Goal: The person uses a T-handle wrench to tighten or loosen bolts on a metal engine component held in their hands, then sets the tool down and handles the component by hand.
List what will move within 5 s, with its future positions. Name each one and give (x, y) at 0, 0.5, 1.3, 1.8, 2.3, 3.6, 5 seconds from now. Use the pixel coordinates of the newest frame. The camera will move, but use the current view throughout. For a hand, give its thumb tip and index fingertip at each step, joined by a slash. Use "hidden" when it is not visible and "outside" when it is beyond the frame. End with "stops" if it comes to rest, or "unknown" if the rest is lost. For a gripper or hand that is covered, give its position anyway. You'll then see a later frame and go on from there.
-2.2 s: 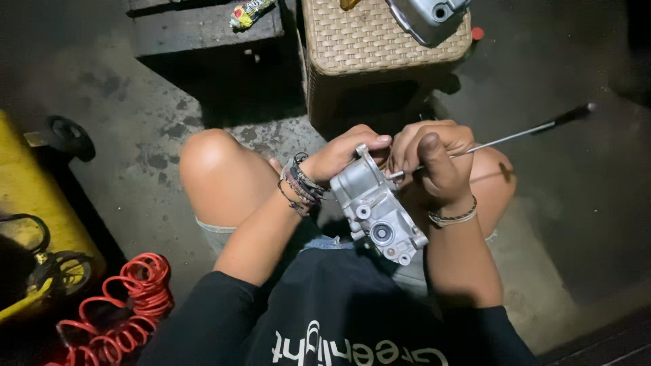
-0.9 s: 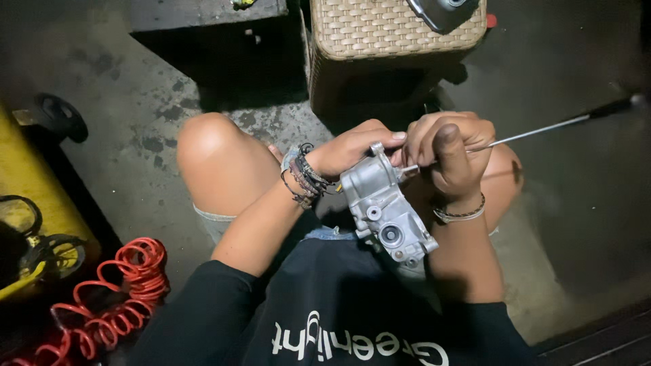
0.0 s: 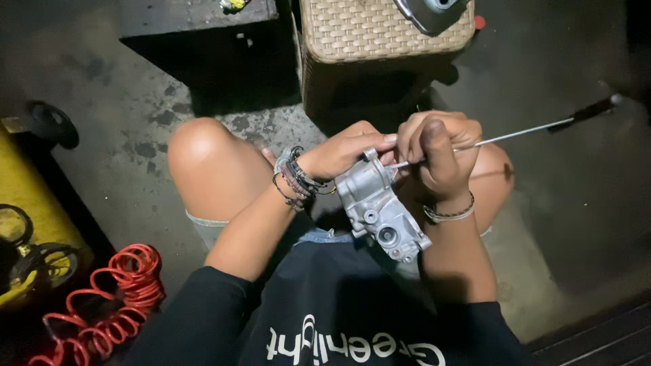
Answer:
T-handle wrench with black grip: (503, 137) (500, 131) (499, 128) (498, 131) (494, 130) (488, 172) (485, 181)
right hand: (433, 119)/(416, 163) (437, 116)/(418, 163) (426, 116)/(417, 163) (426, 115)/(418, 161) (437, 111)/(416, 160) (429, 127)/(405, 163) (440, 140)/(402, 163)

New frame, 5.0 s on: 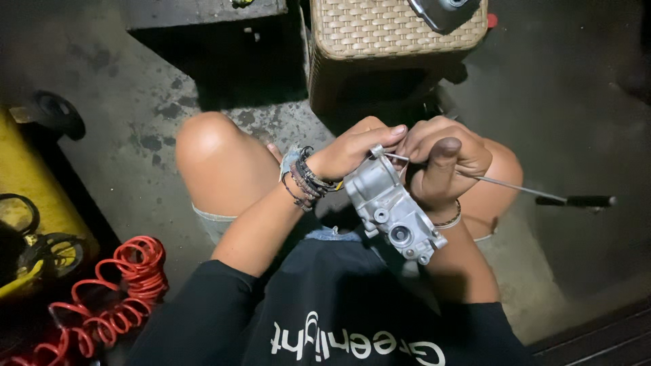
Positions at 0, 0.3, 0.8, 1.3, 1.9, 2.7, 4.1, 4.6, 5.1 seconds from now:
T-handle wrench with black grip: (495, 182) (490, 189) (501, 182) (500, 174) (513, 151) (519, 143) (505, 150) stops
right hand: (451, 139)/(410, 162) (432, 135)/(406, 157) (449, 134)/(412, 159) (452, 127)/(414, 158) (435, 117)/(418, 161) (438, 119)/(425, 166) (433, 123)/(422, 164) (444, 122)/(425, 161) (439, 124)/(421, 163)

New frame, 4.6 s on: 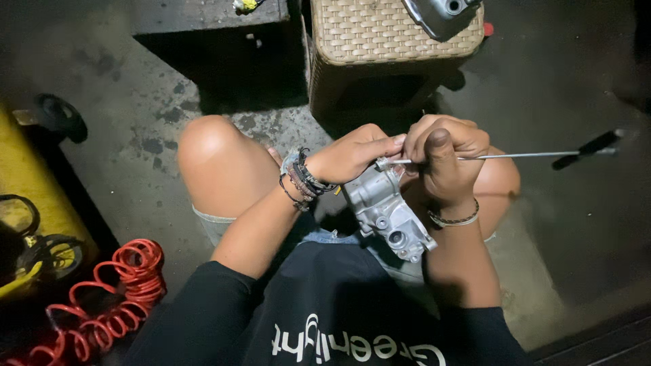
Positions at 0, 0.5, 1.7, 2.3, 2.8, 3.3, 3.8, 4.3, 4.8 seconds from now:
right hand: (442, 126)/(424, 164) (437, 127)/(420, 166) (441, 125)/(417, 162) (443, 125)/(417, 161) (441, 127)/(420, 163) (438, 132)/(422, 171) (442, 135)/(423, 170) (439, 135)/(425, 173) (438, 135)/(426, 177)

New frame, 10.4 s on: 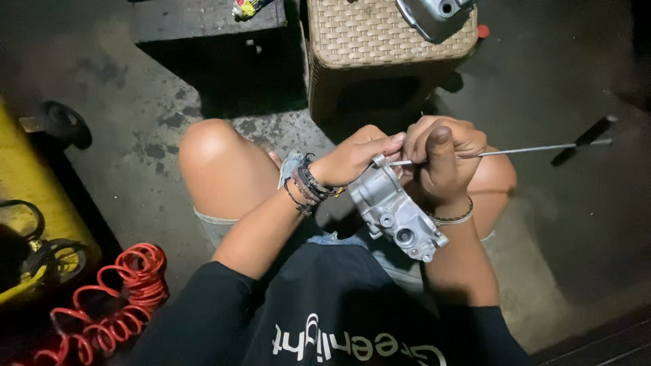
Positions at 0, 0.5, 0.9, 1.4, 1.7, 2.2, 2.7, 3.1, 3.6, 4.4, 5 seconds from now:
right hand: (445, 126)/(422, 163) (438, 122)/(421, 163) (435, 122)/(415, 161) (440, 121)/(419, 159) (439, 121)/(419, 161) (432, 123)/(420, 163) (437, 125)/(422, 166) (431, 128)/(420, 166) (427, 128)/(416, 165) (431, 138)/(418, 177) (435, 132)/(419, 173)

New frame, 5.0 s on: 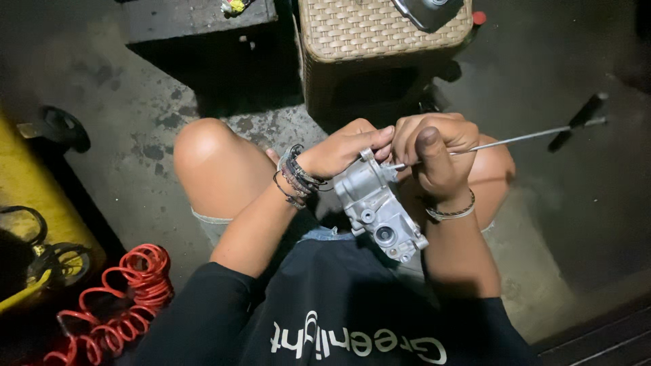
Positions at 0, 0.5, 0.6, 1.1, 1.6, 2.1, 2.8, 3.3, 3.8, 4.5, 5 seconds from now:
silver cast engine housing: (377, 208) (376, 204) (377, 205) (377, 203) (377, 200) (378, 196) (386, 156) (383, 159) (430, 62) (409, 45) (401, 35)
T-handle wrench with black grip: (499, 142) (505, 141) (504, 138) (507, 136) (506, 138) (507, 136) (511, 174) (473, 198) (489, 201) (424, 176) (431, 158)
left hand: (398, 129)/(370, 159) (388, 127)/(365, 160) (391, 129)/(368, 161) (393, 127)/(371, 160) (392, 126)/(368, 159) (384, 123)/(360, 156) (343, 86)/(322, 122) (363, 173)/(351, 158) (393, 108)/(378, 87) (365, 95)/(363, 80) (364, 79)/(358, 70)
right hand: (425, 125)/(412, 167) (419, 127)/(413, 171) (424, 126)/(414, 169) (424, 124)/(416, 169) (426, 124)/(416, 167) (419, 129)/(420, 173) (534, 119)/(503, 113) (497, 157)/(447, 126) (465, 108)/(499, 77) (402, 90)/(400, 75) (411, 72)/(401, 70)

